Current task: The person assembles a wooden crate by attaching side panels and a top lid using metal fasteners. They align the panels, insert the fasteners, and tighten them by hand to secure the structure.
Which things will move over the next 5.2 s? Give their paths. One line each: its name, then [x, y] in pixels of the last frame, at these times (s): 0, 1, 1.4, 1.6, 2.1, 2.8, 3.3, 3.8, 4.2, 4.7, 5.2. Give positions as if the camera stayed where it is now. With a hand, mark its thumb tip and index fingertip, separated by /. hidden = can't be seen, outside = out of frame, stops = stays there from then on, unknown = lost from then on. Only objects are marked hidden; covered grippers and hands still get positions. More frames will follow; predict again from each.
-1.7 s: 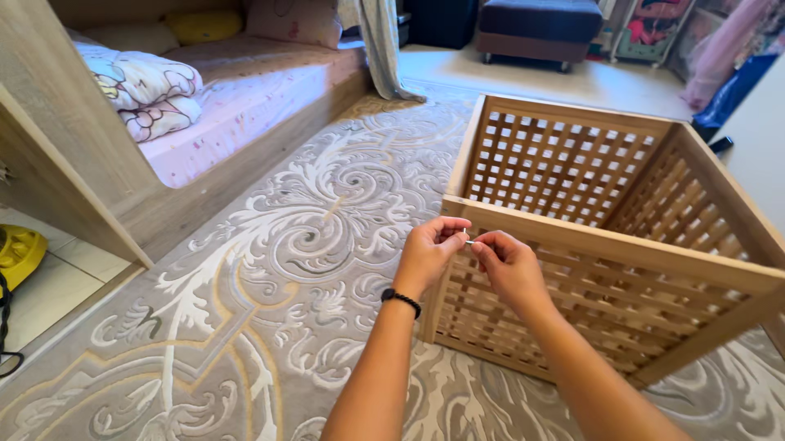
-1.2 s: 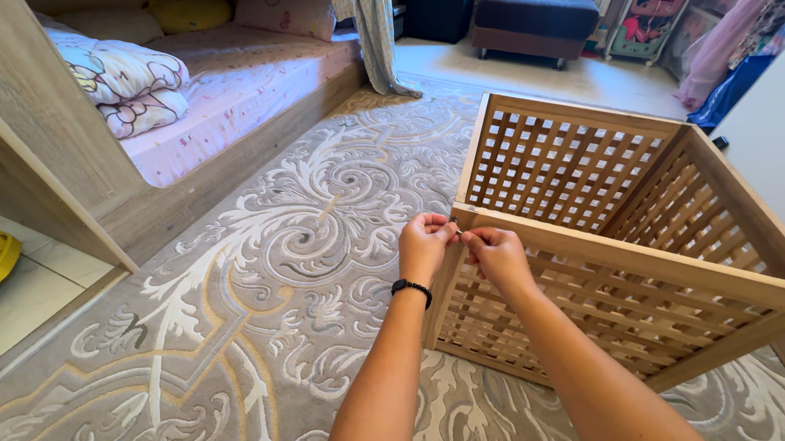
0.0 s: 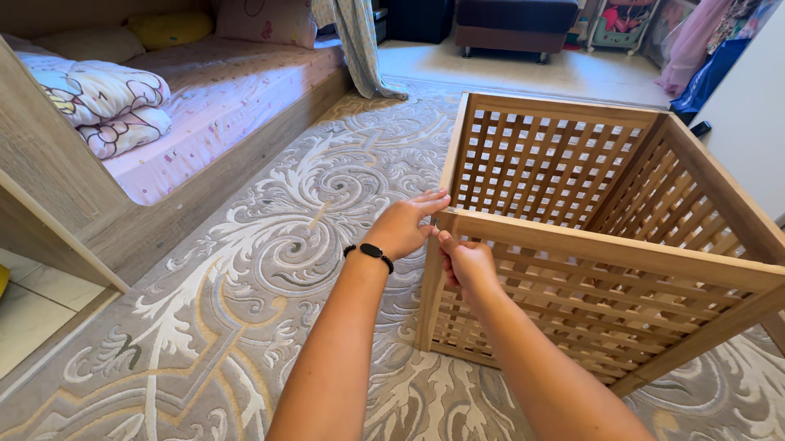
wooden lattice crate: [589, 239] [589, 239] [589, 239] [589, 239] [603, 241] [610, 246] [610, 238] stops
metal hex key: [437, 230] [448, 215] [440, 212] [435, 211] [426, 217] [415, 224] [411, 222] [414, 226] [427, 229] [439, 225] [426, 221]
left hand: [431, 229]/[449, 197] [437, 229]/[452, 199] [438, 229]/[444, 191] [443, 221]/[432, 209] [433, 204]/[424, 188] [398, 219]/[402, 219] [405, 237]/[390, 227] [407, 230]/[396, 236] [434, 245]/[427, 254] [462, 240]/[459, 243] [417, 207]/[412, 217]
right hand: [442, 234]/[442, 256] [447, 222]/[457, 235] [437, 221]/[447, 216] [447, 222]/[447, 217] [481, 219]/[482, 215] [486, 221]/[488, 217] [486, 218]/[486, 212] [473, 219]/[463, 195] [459, 218]/[439, 187] stops

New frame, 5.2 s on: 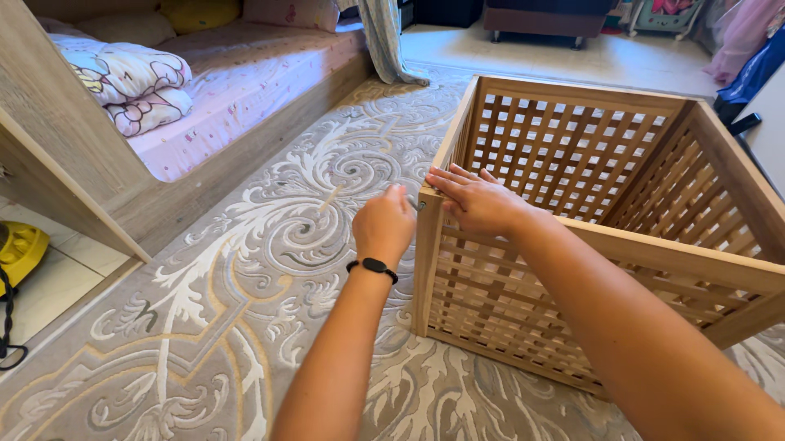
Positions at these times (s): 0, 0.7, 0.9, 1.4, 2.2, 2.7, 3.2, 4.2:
metal hex key: [413, 205] [425, 212] [426, 211] [428, 210] [423, 213] [420, 215] [413, 217] hidden
left hand: [404, 190]/[400, 200] [449, 219]/[447, 228] [423, 189]/[419, 203] [447, 215]/[442, 225] [419, 188]/[415, 202] [442, 223]/[437, 233] [408, 232]/[407, 243] [385, 208]/[383, 225]

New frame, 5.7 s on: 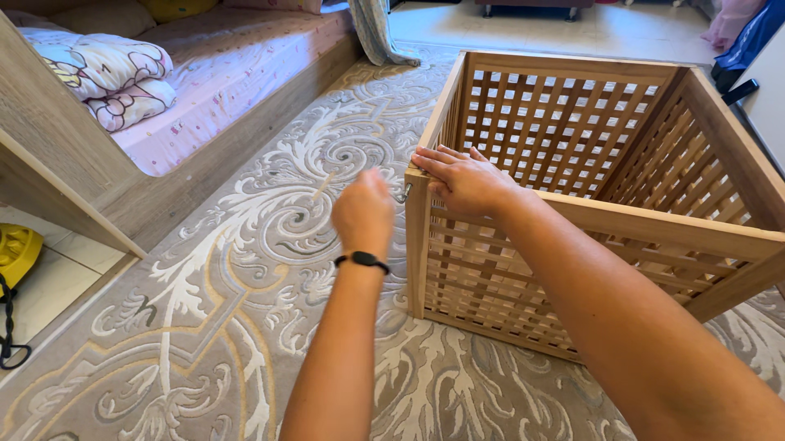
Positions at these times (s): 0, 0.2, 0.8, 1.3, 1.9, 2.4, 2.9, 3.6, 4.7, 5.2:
metal hex key: hidden [403, 205] [405, 194] [405, 202] [386, 216] [400, 216] [414, 216] hidden hidden hidden
silver screw: hidden [407, 188] [408, 187] [408, 191] [409, 193] [408, 193] [407, 193] [403, 194] [440, 279] [438, 314]
left hand: [377, 174]/[376, 189] [400, 213]/[398, 226] [419, 195]/[397, 176] [398, 185]/[424, 210] [392, 212]/[374, 208] [414, 191]/[408, 204] [413, 217]/[411, 229] [397, 202]/[397, 212] [419, 282]/[428, 289] [415, 334]/[415, 333]
right hand: [433, 187]/[414, 156] [432, 186]/[414, 154] [432, 187]/[413, 158] [432, 189]/[414, 158] [433, 190]/[414, 158] [431, 189]/[412, 157] [432, 188]/[413, 157] [433, 188]/[414, 157] [444, 273]/[441, 279] [440, 308]/[438, 316]

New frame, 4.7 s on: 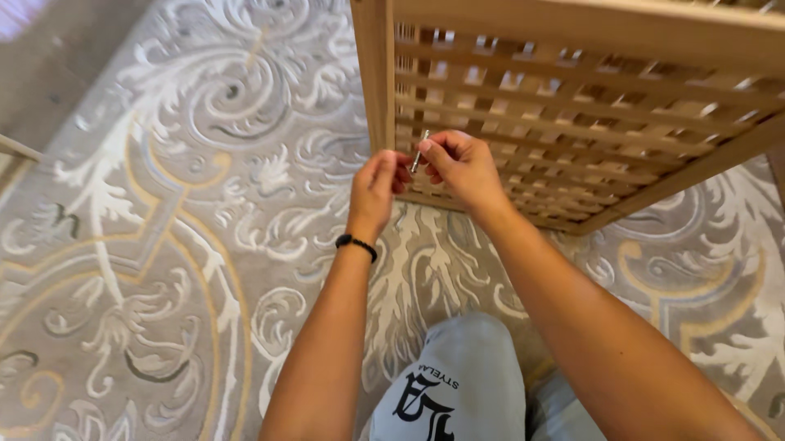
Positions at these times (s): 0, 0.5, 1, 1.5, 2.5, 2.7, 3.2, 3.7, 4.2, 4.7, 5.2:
wooden lattice crate: [558, 98] [558, 98] [558, 98] [558, 98] [558, 98] [558, 98] [651, 13] outside [573, 35] [586, 25] outside
metal hex key: hidden hidden [453, 202] [593, 223] [671, 229] [610, 244] [545, 259] [734, 180] hidden hidden hidden
silver screw: [420, 152] [416, 195] [468, 191] [606, 322] hidden hidden hidden hidden hidden hidden hidden
left hand: [393, 158]/[405, 166] [389, 217]/[389, 216] [449, 206]/[448, 205] [590, 230]/[585, 226] [698, 233]/[709, 220] outside outside outside [355, 69]/[341, 64] outside outside
right hand: [425, 143]/[421, 151] [419, 188]/[416, 196] [475, 186]/[469, 193] [609, 327]/[611, 327] [659, 230]/[641, 230] [629, 233]/[613, 237] [558, 252]/[550, 256] [720, 180]/[730, 177] [727, 160]/[702, 160] outside/[750, 105] outside

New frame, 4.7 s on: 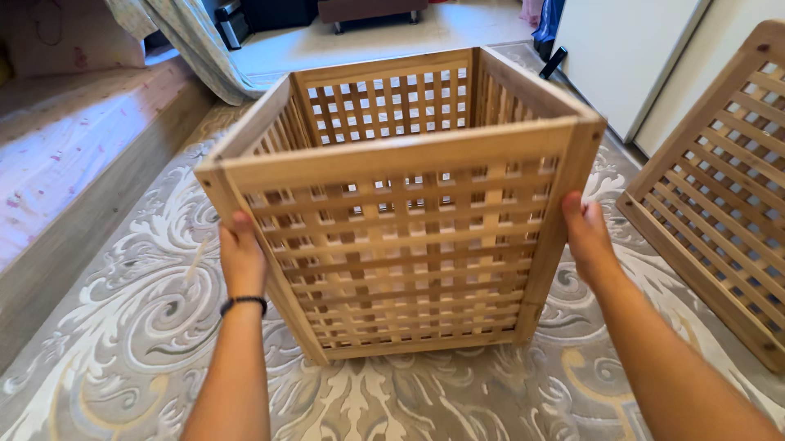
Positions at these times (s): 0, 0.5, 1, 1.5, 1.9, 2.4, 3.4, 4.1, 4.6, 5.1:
wooden lattice crate: [402, 208] [390, 123] [374, 64] [375, 48] [379, 39] [383, 34] [380, 29] [367, 5] stops
left hand: [240, 214]/[242, 215] [244, 104]/[237, 112] [254, 73]/[256, 93] [285, 81]/[261, 73] [290, 71]/[267, 64] [296, 49]/[277, 45] [298, 34]/[285, 38] [302, 47]/[288, 52] [428, 48]/[419, 35] [470, 65]/[466, 47]
right hand: [575, 201]/[569, 211] [530, 75]/[542, 106] [500, 64]/[523, 81] [493, 46]/[518, 62] [484, 29]/[508, 43] [468, 18]/[492, 27] [452, 16]/[483, 20] outside [482, 42]/[487, 45] [480, 54]/[482, 55]

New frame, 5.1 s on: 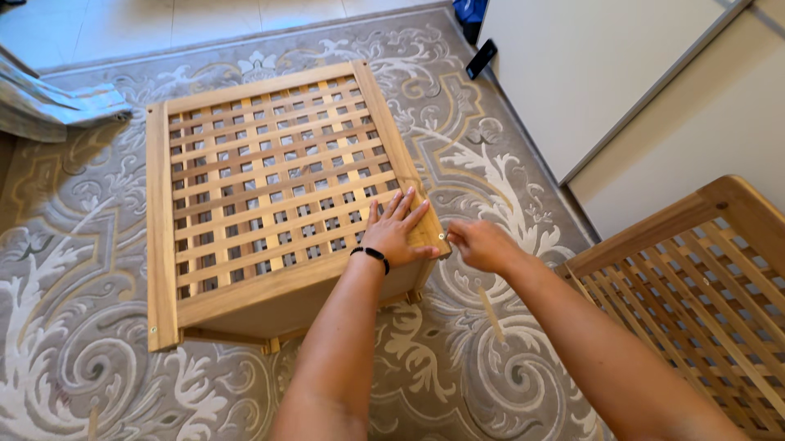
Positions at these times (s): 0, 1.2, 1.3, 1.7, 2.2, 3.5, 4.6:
right hand: [450, 237]/[452, 235] [466, 256]/[452, 239] [470, 253]/[463, 245] [462, 233]/[459, 231] [463, 214]/[476, 216] [445, 229]/[446, 218] [448, 259]/[432, 261]

